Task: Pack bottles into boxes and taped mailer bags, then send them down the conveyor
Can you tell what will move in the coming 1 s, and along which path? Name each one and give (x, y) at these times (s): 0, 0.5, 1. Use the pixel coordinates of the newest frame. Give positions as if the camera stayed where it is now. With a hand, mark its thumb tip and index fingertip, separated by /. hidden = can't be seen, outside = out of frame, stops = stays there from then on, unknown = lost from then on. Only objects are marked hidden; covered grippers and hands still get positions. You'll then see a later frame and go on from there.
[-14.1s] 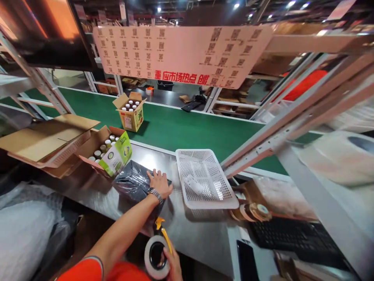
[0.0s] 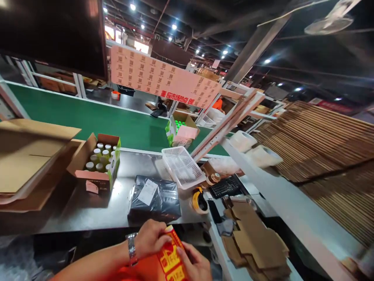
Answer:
yellow-backed sticker sheet: (153, 267) (152, 232) (112, 240)
red and yellow warning sticker: (170, 251) (177, 209) hidden
left hand: (169, 240)/(159, 241) (147, 217)/(138, 222) (110, 221)/(97, 236)
right hand: (178, 249)/(175, 245) (181, 208)/(178, 210) unknown

